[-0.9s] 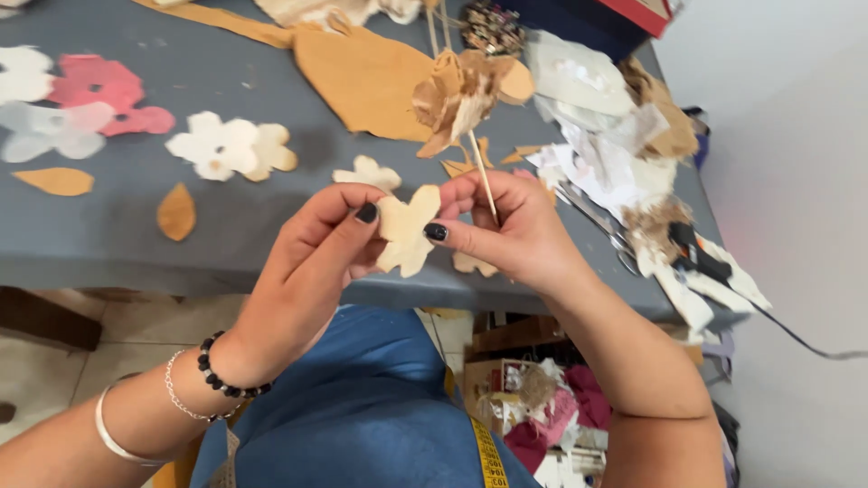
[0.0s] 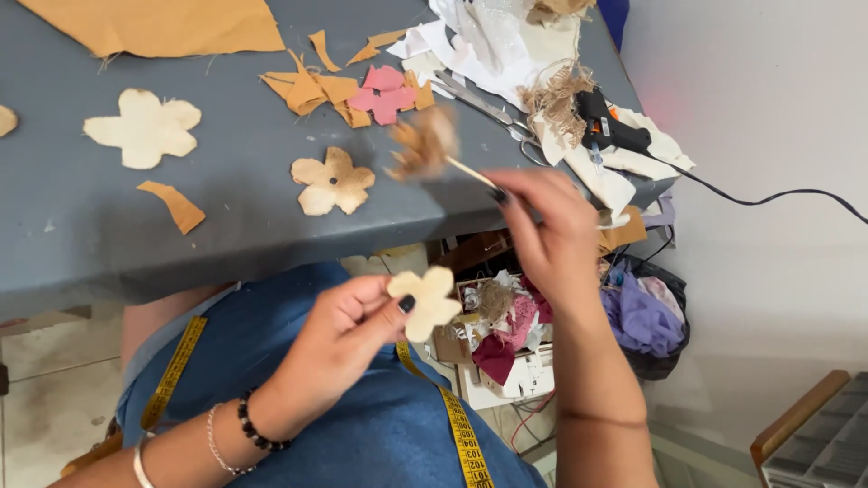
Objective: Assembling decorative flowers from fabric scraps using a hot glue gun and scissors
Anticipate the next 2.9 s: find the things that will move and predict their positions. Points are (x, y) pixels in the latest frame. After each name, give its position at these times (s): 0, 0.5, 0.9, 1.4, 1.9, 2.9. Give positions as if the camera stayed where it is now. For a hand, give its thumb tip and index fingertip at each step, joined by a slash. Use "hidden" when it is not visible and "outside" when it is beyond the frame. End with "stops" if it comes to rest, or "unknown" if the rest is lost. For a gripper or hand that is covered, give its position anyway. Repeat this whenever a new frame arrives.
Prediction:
small cream fabric flower cutout: (426, 301) (402, 296) (352, 291) (314, 293) (323, 302) (335, 328)
tan fabric flower on a wooden stick: (431, 146) (305, 112) (317, 133) stops
left hand: (409, 308)/(427, 291) (385, 303)/(397, 286) (343, 310)/(347, 278) (312, 316)/(315, 279) (319, 322)/(324, 290) (316, 329)/(339, 322)
right hand: (508, 195)/(484, 179) (397, 143)/(382, 126) (372, 296)/(376, 273) (332, 312)/(324, 299) (355, 321)/(335, 302) (355, 326)/(352, 307)

